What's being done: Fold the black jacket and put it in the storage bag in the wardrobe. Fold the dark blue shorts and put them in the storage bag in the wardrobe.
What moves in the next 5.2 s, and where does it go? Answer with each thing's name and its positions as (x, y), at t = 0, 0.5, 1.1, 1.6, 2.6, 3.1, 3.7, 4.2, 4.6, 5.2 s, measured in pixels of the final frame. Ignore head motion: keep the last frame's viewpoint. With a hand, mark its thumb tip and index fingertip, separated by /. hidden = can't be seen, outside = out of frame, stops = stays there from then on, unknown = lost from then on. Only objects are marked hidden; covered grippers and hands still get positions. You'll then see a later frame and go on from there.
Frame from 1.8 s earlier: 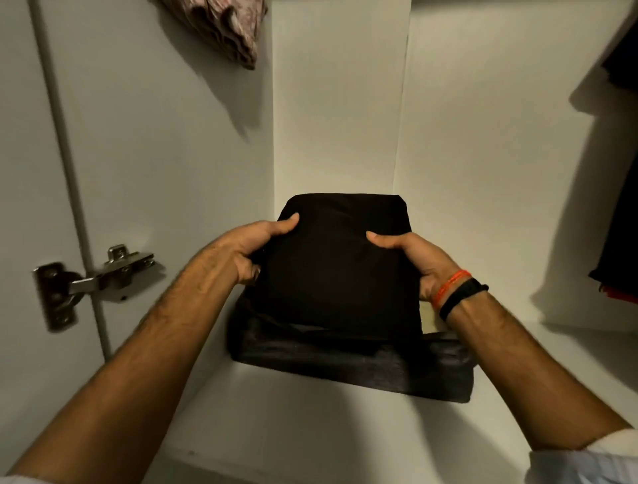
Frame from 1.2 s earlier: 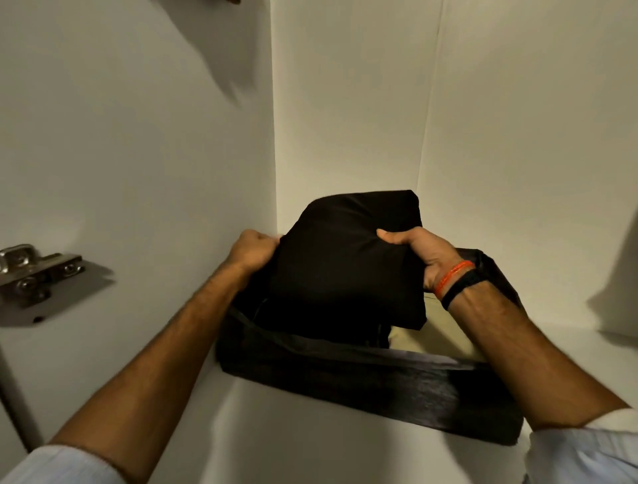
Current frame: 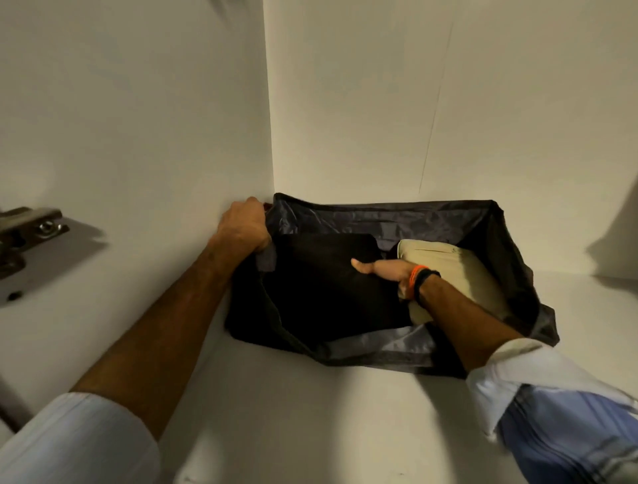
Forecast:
folded black jacket: (329, 281) (329, 284) (318, 280) (318, 258) (323, 251) (309, 250) (342, 259) (326, 257) hidden hidden
left hand: (265, 244)/(251, 214) (289, 275)/(268, 228) (304, 328)/(303, 323) (282, 217)/(273, 224) (246, 235)/(235, 226) (251, 236)/(240, 225) (319, 230)/(308, 214) outside/(631, 314) unknown
right hand: (348, 268)/(354, 285) (341, 266)/(358, 247) (325, 324)/(312, 264) (329, 277)/(352, 251) (333, 274)/(349, 270) (304, 280)/(311, 244) (349, 265)/(357, 235) outside unknown

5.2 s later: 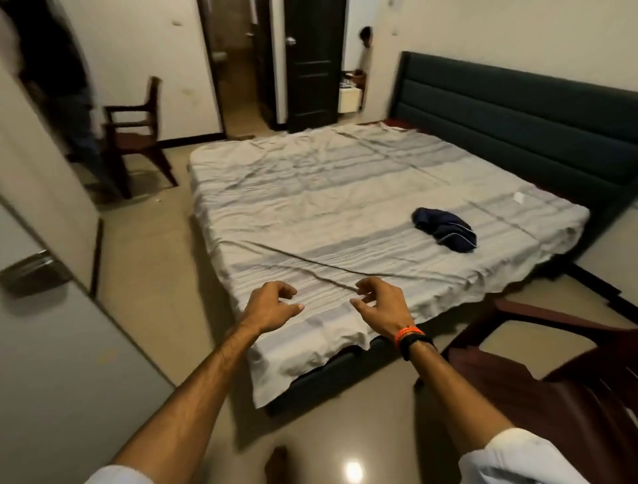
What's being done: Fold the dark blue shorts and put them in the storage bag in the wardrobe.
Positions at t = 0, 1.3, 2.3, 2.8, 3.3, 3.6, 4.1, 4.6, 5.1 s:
dark blue shorts: (445, 229) (445, 229) (444, 224) (443, 225) (462, 220) (468, 204) (455, 184) (437, 172) (450, 171)
left hand: (305, 306)/(295, 294) (449, 216)/(445, 216) (445, 222)/(442, 224) (443, 224)/(439, 226) (465, 198)/(459, 194) (481, 171)/(478, 172) (488, 135)/(475, 145) (458, 127)/(452, 129) (432, 163)/(429, 157)
right hand: (351, 300)/(358, 287) (467, 221)/(468, 218) (456, 231)/(453, 228) (447, 236)/(448, 237) (471, 192)/(468, 193) (489, 173)/(489, 173) (487, 126)/(488, 129) (463, 123)/(467, 114) (487, 99)/(497, 95)

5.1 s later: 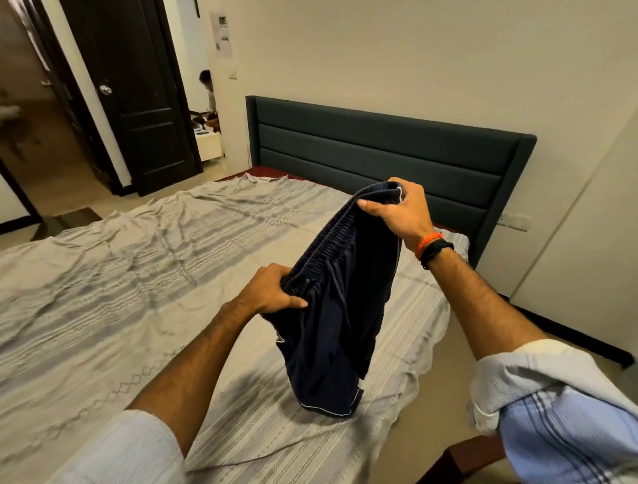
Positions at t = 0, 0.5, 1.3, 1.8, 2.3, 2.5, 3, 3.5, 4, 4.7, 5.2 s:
dark blue shorts: (337, 299) (355, 302) (327, 292) (328, 296) (331, 321) (336, 324) (346, 321) (342, 329) (328, 325) (318, 323) (319, 229)
left hand: (307, 304)/(301, 287) (292, 263)/(277, 254) (267, 203)/(251, 197) (263, 211)/(256, 209) (336, 219)/(330, 222) (345, 243)/(343, 230) (315, 241)/(319, 214) (325, 240)/(314, 224) (316, 239)/(295, 226) (299, 226)/(275, 217) (289, 202)/(285, 193)
right hand: (359, 203)/(373, 198) (401, 209)/(413, 208) (402, 206)/(411, 206) (405, 207)/(409, 205) (341, 210)/(340, 210) (342, 221)/(338, 226) (347, 226)/(341, 214) (383, 236)/(368, 217) (373, 232)/(370, 223) (349, 222)/(353, 216) (353, 203)/(356, 194)

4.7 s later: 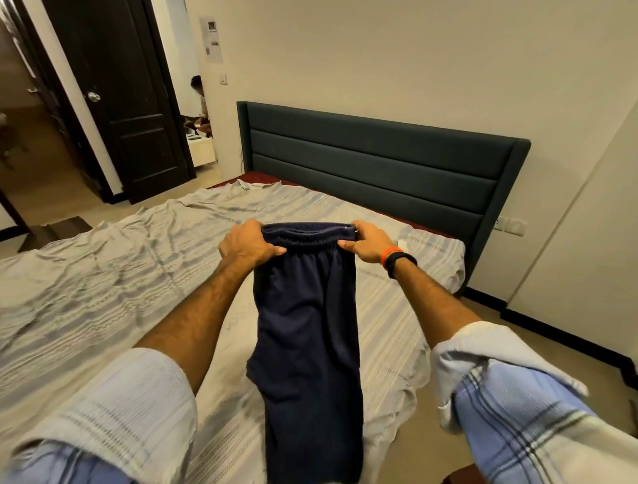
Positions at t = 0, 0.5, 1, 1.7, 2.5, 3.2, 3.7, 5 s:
dark blue shorts: (307, 349) (307, 248) (314, 376) (306, 437) (310, 425) (309, 429) (305, 443) (301, 462)
left hand: (286, 247)/(261, 236) (274, 222)/(270, 211) (283, 440)/(282, 421) outside (285, 455)/(269, 441) outside outside (277, 455)/(250, 463)
right hand: (339, 241)/(344, 233) (342, 222)/(346, 212) (352, 439)/(351, 417) outside (343, 456)/(350, 448) outside/(327, 480) outside (329, 456)/(351, 454)

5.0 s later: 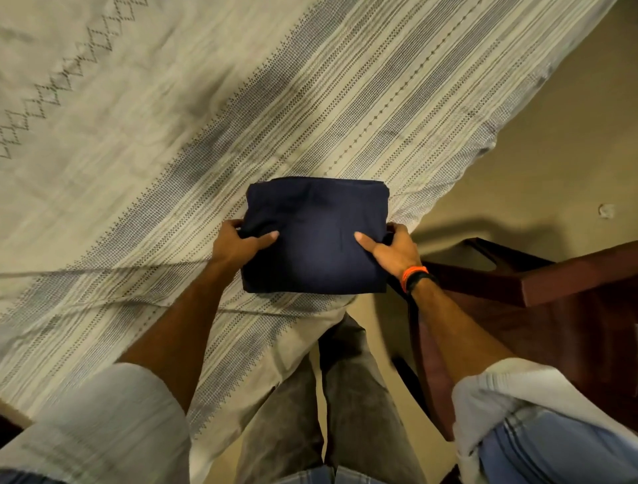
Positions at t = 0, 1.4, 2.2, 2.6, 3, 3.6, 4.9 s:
dark blue shorts: (316, 236) (184, 375) outside outside hidden hidden hidden
left hand: (281, 233)/(246, 226) (119, 426)/(103, 398) outside outside unknown
right hand: (355, 234)/(383, 227) (194, 314)/(202, 296) outside outside unknown

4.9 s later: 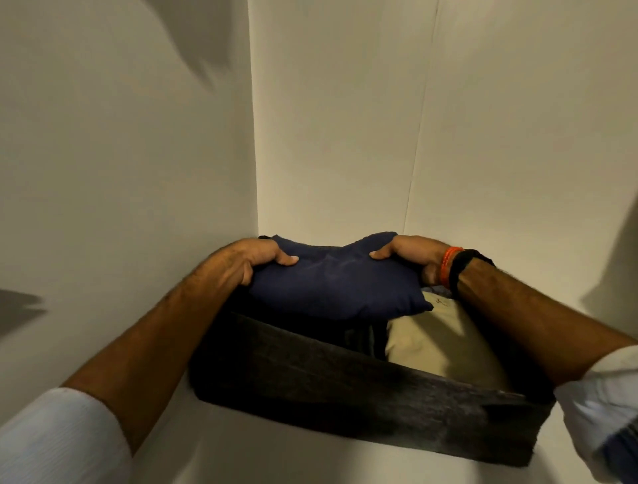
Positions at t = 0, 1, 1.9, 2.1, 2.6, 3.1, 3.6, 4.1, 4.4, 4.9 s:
dark blue shorts: (337, 279) (420, 317) (433, 302) (437, 304) (443, 305) (441, 308) (441, 307) (444, 311) (459, 314) (459, 314)
left hand: (300, 267)/(294, 267) (386, 304)/(357, 308) (431, 314)/(411, 321) (434, 337)/(410, 316) (415, 334)/(397, 267) (419, 325)/(397, 280) (396, 339)/(386, 298) (406, 336)/(386, 302) (420, 291)/(399, 303) (378, 331)/(374, 323)
right hand: (370, 262)/(369, 262) (449, 308)/(470, 298) (459, 308)/(464, 312) (462, 329)/(467, 327) (488, 353)/(492, 293) (492, 371)/(463, 309) (476, 343)/(471, 316) (467, 317)/(473, 299) (479, 285)/(479, 268) (497, 333)/(504, 333)

